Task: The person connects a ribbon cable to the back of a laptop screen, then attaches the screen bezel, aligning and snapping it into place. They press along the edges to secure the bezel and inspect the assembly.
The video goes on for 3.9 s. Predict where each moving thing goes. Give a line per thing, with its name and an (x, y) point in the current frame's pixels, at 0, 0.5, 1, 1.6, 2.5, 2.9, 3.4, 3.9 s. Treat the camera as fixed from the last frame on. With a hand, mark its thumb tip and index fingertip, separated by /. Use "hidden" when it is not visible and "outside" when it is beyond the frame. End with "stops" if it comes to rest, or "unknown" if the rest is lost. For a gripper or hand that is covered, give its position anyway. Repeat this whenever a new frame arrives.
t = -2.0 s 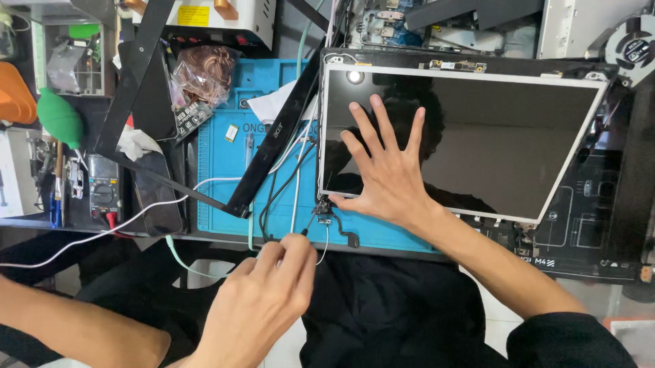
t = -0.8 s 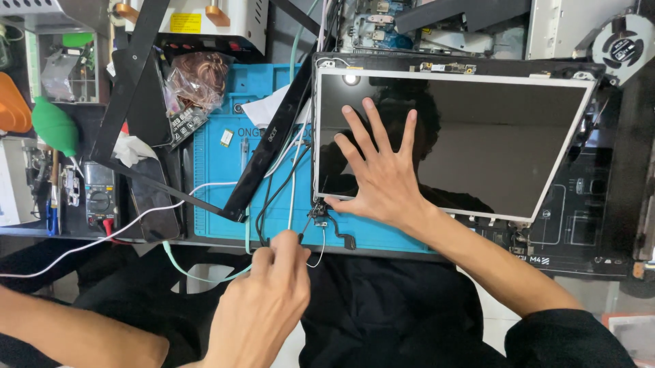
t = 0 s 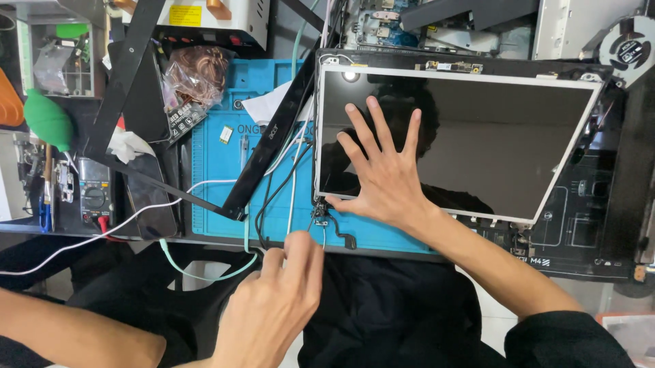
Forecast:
black-handled precision screwdriver: (307, 232) (301, 237) (309, 228) (310, 225) (310, 228) (311, 225) (313, 230) (280, 232)
left hand: (296, 267)/(293, 255) (297, 258)/(278, 263) (292, 269)/(287, 256) (295, 267)/(292, 248) (299, 269)/(298, 256) (292, 262)/(284, 255) (302, 266)/(303, 247) (279, 251)/(261, 251)
right hand: (329, 200)/(343, 134) (328, 199)/(343, 134) (329, 200)/(345, 134) (329, 201)/(345, 134) (331, 201)/(345, 134) (331, 202)/(345, 135) (331, 201)/(345, 134) (352, 198)/(346, 160)

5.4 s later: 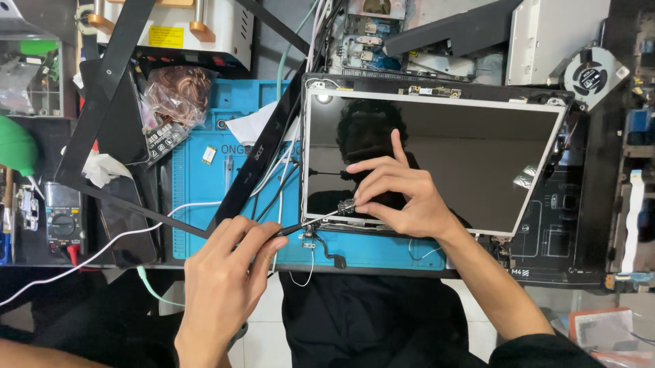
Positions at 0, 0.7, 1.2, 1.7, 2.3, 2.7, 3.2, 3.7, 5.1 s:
black-handled precision screwdriver: (291, 229) (283, 233) (281, 232) (281, 232) (280, 236) (274, 267) (284, 254) (284, 255) (289, 265)
left hand: (283, 240)/(274, 227) (270, 243)/(261, 235) (269, 241)/(262, 233) (271, 242)/(261, 234) (272, 244)/(262, 237) (273, 284)/(248, 295) (283, 275)/(263, 280) (283, 275)/(262, 279) (286, 284)/(266, 291)
right hand: (360, 207)/(364, 208) (369, 192)/(376, 191) (367, 192)/(373, 191) (370, 189)/(375, 189) (366, 193)/(371, 189) (340, 237)/(323, 201) (338, 228)/(325, 200) (338, 228)/(325, 200) (343, 234)/(333, 213)

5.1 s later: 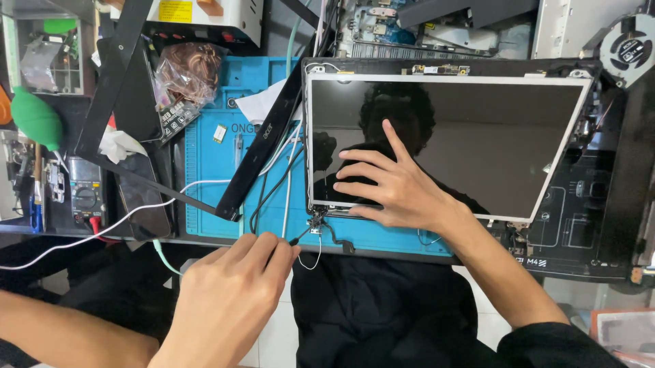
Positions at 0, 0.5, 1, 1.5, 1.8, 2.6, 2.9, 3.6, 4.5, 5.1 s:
black-handled precision screwdriver: (294, 241) (292, 235) (306, 234) (308, 241) (308, 245) (316, 246) (314, 243) (310, 237) (277, 185) (286, 185)
left hand: (291, 260)/(271, 265) (281, 261)/(272, 258) (291, 272)/(292, 256) (317, 272)/(288, 260) (312, 275)/(288, 272) (306, 284)/(300, 266) (309, 270)/(291, 273) (289, 277)/(285, 262) (277, 195)/(269, 195) (289, 207)/(284, 211)
right hand: (353, 215)/(342, 193) (351, 212)/(345, 194) (351, 211)/(345, 193) (352, 210)/(344, 193) (353, 212)/(345, 194) (354, 211)/(348, 195) (355, 213)/(347, 195) (357, 213)/(349, 193) (364, 206)/(350, 192) (371, 212)/(326, 205)

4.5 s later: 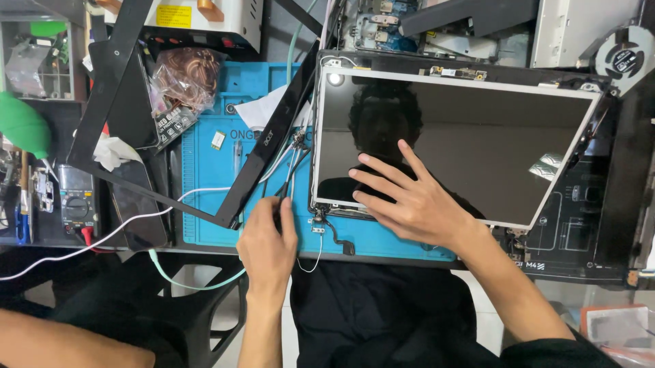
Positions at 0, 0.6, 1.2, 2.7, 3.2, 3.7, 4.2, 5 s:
thin white antenna wire: (317, 262) (317, 262) (317, 262) (317, 262) (317, 262) hidden hidden (337, 268)
left hand: (284, 201)/(275, 200) (298, 214)/(292, 218) (316, 233)/(310, 222) (308, 242)/(315, 214) (324, 240)/(314, 237) (339, 245)/(330, 237) (341, 246)/(336, 233) (323, 217)/(307, 216)
right hand: (372, 213)/(359, 198) (378, 218)/(334, 211) (380, 219)/(332, 210) (370, 220)/(328, 215) (360, 223)/(328, 216) (356, 229)/(332, 222) (364, 229)/(334, 221) (356, 228)/(330, 222)

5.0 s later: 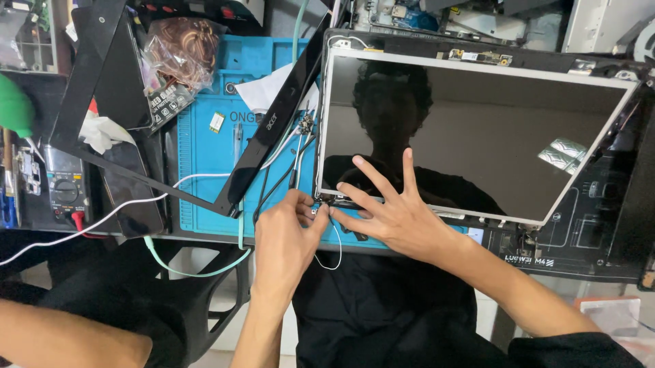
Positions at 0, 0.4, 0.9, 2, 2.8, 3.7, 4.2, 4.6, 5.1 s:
black display ribbon cable: (343, 229) (345, 229) (345, 229) (335, 222) (339, 202) stops
thin white antenna wire: (339, 259) (331, 255) (330, 256) (327, 258) (343, 258) (352, 256) stops
left hand: (325, 206)/(308, 204) (329, 204)/(310, 199) stops
right hand: (358, 218)/(333, 211) (357, 221)/(340, 213) (357, 217)/(339, 207) (332, 229)/(347, 220) (346, 226)/(339, 216) (352, 223)/(337, 215) (349, 222)/(340, 217) (353, 219)/(336, 212) (355, 219)/(336, 213)

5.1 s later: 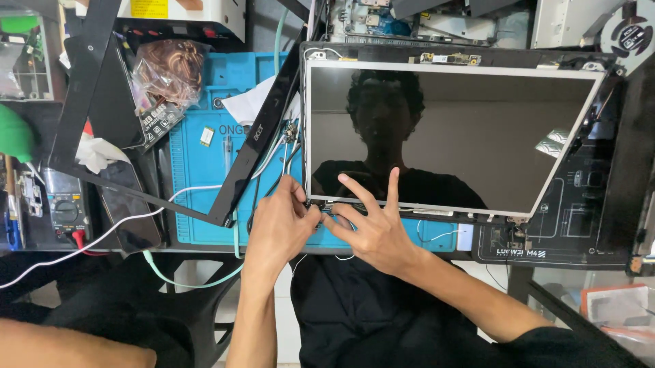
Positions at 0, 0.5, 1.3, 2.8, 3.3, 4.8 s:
thin white antenna wire: (345, 259) (346, 258) (349, 263) (345, 262) (340, 263) (331, 261)

